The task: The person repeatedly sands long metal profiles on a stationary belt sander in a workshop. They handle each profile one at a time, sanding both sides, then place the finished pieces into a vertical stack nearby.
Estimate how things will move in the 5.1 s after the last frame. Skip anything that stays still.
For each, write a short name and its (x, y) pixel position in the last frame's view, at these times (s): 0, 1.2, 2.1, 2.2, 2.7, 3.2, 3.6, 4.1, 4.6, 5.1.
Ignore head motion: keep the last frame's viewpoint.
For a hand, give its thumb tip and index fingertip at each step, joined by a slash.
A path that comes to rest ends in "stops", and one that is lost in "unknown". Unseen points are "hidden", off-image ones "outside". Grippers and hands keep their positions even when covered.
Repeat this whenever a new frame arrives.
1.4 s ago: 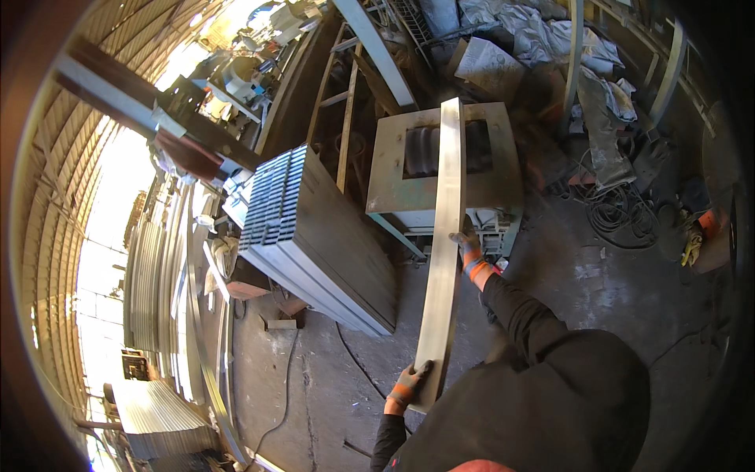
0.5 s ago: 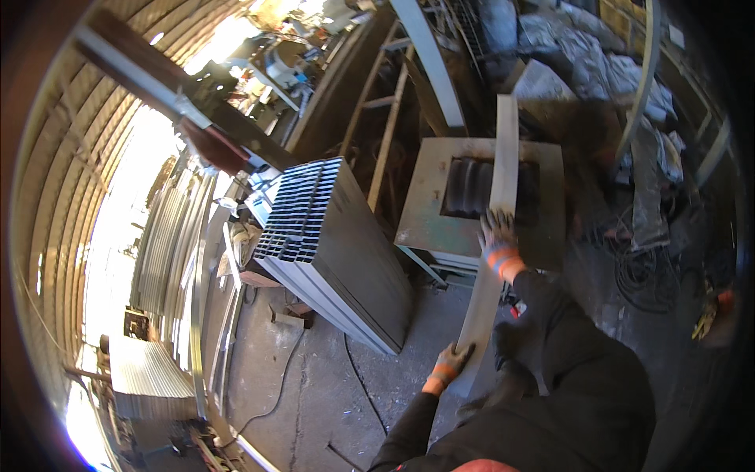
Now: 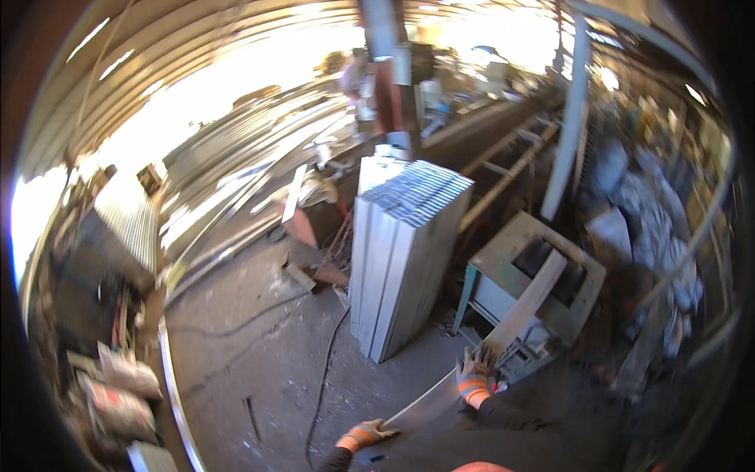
pair of rectangular metal tubes: (486, 352) (277, 329) (329, 254) (332, 250) (357, 248) (352, 245) stops
pair of rectangular metal tubes: hidden hidden hidden hidden hidden hidden hidden (354, 205) (356, 198) (326, 228)
left hand: (398, 432)/(384, 427) (293, 326)/(228, 313) (340, 246)/(322, 227) (343, 244)/(327, 227) (370, 244)/(353, 230) (368, 234)/(353, 218) (355, 241)/(350, 222) (370, 187)/(373, 173) (375, 180)/(377, 169) (315, 208)/(314, 198)
right hand: (457, 360)/(469, 347) (312, 362)/(307, 338) (452, 374)/(469, 374) (442, 374)/(454, 380) (399, 390)/(406, 393) (414, 355)/(419, 359) (420, 350)/(422, 353) (366, 339)/(372, 347) (356, 347)/(361, 355) (365, 363)/(372, 369)

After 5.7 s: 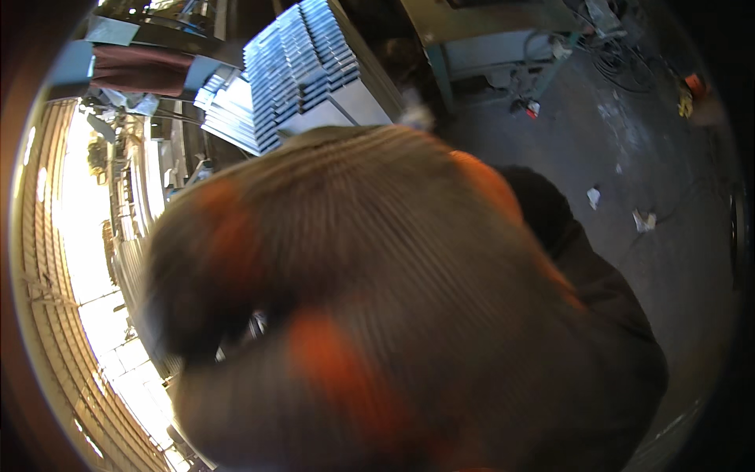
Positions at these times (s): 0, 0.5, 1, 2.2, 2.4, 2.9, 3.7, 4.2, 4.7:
pair of rectangular metal tubes: (330, 221) (377, 228) (401, 179) (531, 123) (524, 121) (522, 50) outside (522, 39) (550, 108)
left hand: (290, 270)/(271, 256) (363, 203)/(339, 196) (388, 152)/(364, 153) (560, 319)/(538, 324) (563, 316)/(545, 320) (563, 187)/(550, 200) (532, 40)/(527, 64) (565, 132)/(556, 153) (579, 243)/(567, 255)
right hand: (261, 282)/(195, 305) (403, 214)/(382, 200) (447, 174)/(434, 161) (525, 52)/(501, 52) (518, 53)/(494, 51) (504, 29)/(507, 8) outside (495, 10)/outside (536, 88)/(535, 60)

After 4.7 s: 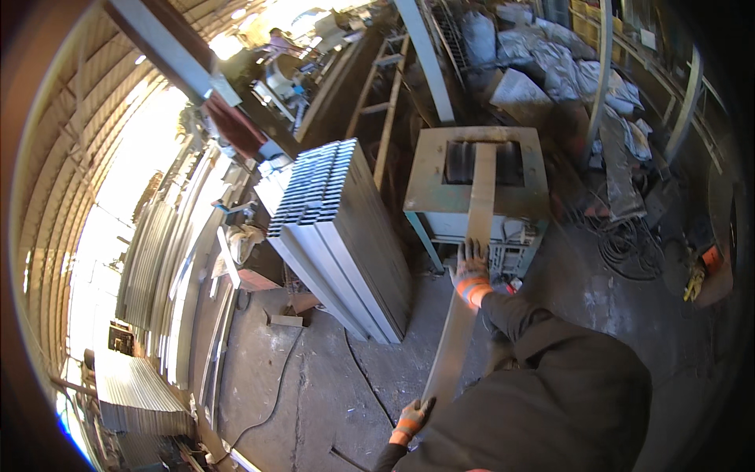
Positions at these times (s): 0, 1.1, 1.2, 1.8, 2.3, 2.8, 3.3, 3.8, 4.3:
pair of rectangular metal tubes: (468, 287) (475, 183) (479, 177) (482, 192) (474, 271) (478, 245) (485, 173) (486, 183) (486, 266)
left hand: (433, 398)/(425, 406) (481, 271)/(461, 266) (484, 251)/(465, 244) (476, 300)/(456, 296) (441, 409)/(430, 409) (442, 386)/(444, 394) (482, 235)/(469, 249) (477, 249)/(468, 267) (468, 389)/(454, 386)
right hand: (452, 267)/(464, 244) (471, 154)/(474, 137) (474, 145)/(477, 131) (474, 176)/(479, 155) (464, 262)/(474, 232) (473, 238)/(478, 223) (471, 146)/(481, 138) (473, 156)/(480, 146) (467, 253)/(479, 230)

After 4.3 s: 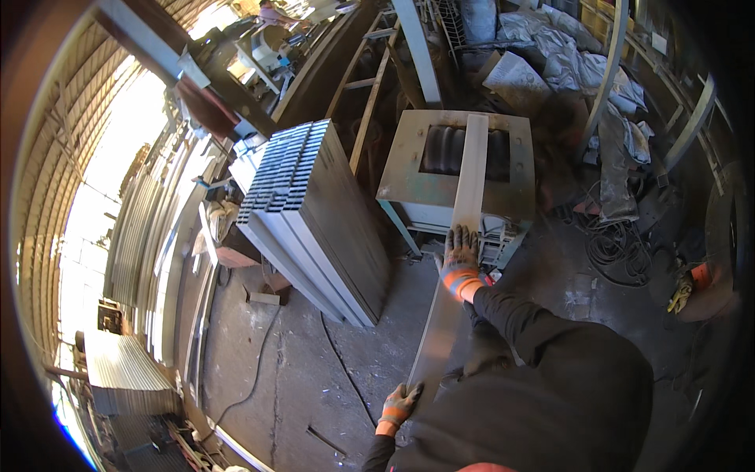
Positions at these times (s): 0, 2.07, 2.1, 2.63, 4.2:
pair of rectangular metal tubes: (457, 269) (449, 276) (449, 281) (419, 317) (398, 327)
left hand: (428, 394)/(416, 388) (409, 412)/(397, 412) (403, 417)/(395, 418) (394, 445)/(388, 444) (392, 458)/(386, 451)
right hand: (437, 254)/(452, 229) (440, 261)/(453, 239) (438, 270)/(453, 245) (407, 333)/(438, 309) (411, 315)/(389, 321)

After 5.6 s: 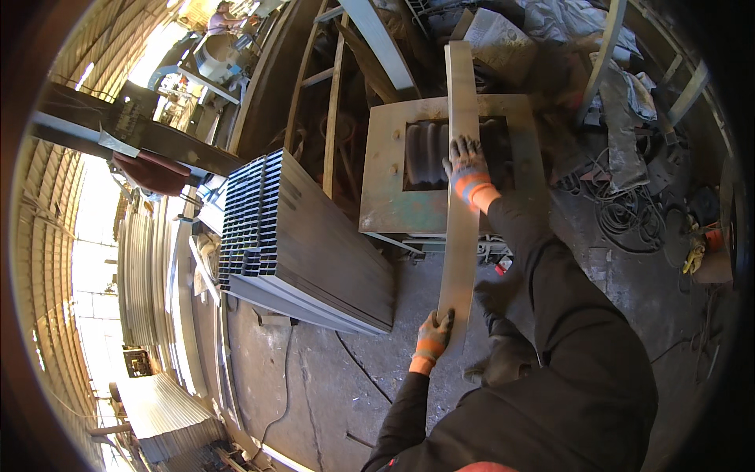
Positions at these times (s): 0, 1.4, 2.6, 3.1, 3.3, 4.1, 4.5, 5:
pair of rectangular metal tubes: (464, 201) (458, 265) (462, 335) (429, 425) outside (376, 423) (371, 377) (462, 301)
left hand: (451, 311)/(446, 316) (447, 389)/(446, 383) (444, 432)/(438, 427) outside outside unknown
right hand: (446, 160)/(454, 142) (465, 232)/(469, 206) (442, 332)/(445, 310) (436, 418)/(417, 395) (404, 432)/(392, 415) (320, 414)/(318, 406) (389, 346)/(372, 346) (459, 255)/(471, 231)

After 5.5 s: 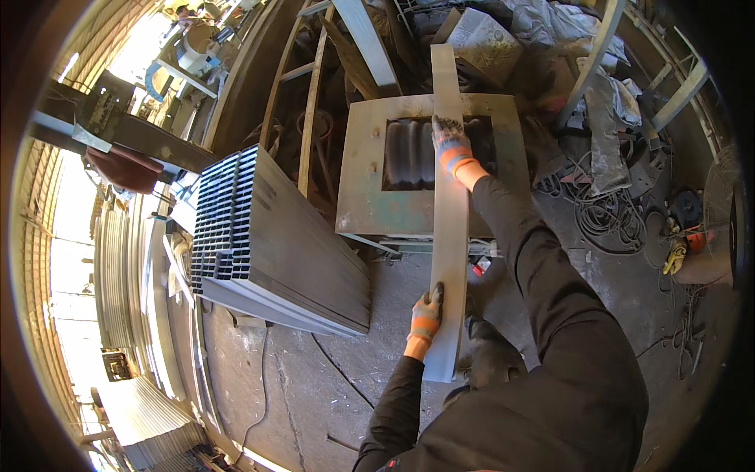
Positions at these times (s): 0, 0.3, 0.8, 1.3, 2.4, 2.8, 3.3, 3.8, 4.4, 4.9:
pair of rectangular metal tubes: (451, 206) (446, 190) (440, 277) (444, 302) (443, 213) (440, 299) (437, 304) (443, 207) (447, 238) (444, 327)
left hand: (437, 287)/(437, 297) (433, 268)/(430, 275) (419, 376)/(418, 373) (433, 425)/(410, 407) (442, 341)/(428, 316) (434, 422)/(419, 406) (415, 431)/(409, 418) (440, 303)/(422, 310) (440, 337)/(424, 339) (428, 433)/(418, 426)
right hand: (434, 133)/(434, 116) (431, 124)/(431, 108) (418, 241)/(424, 225) (427, 285)/(430, 270) (432, 182)/(438, 153) (425, 293)/(435, 263) (432, 298)/(447, 270) (419, 163)/(433, 140) (421, 201)/(436, 172) (421, 332)/(436, 300)

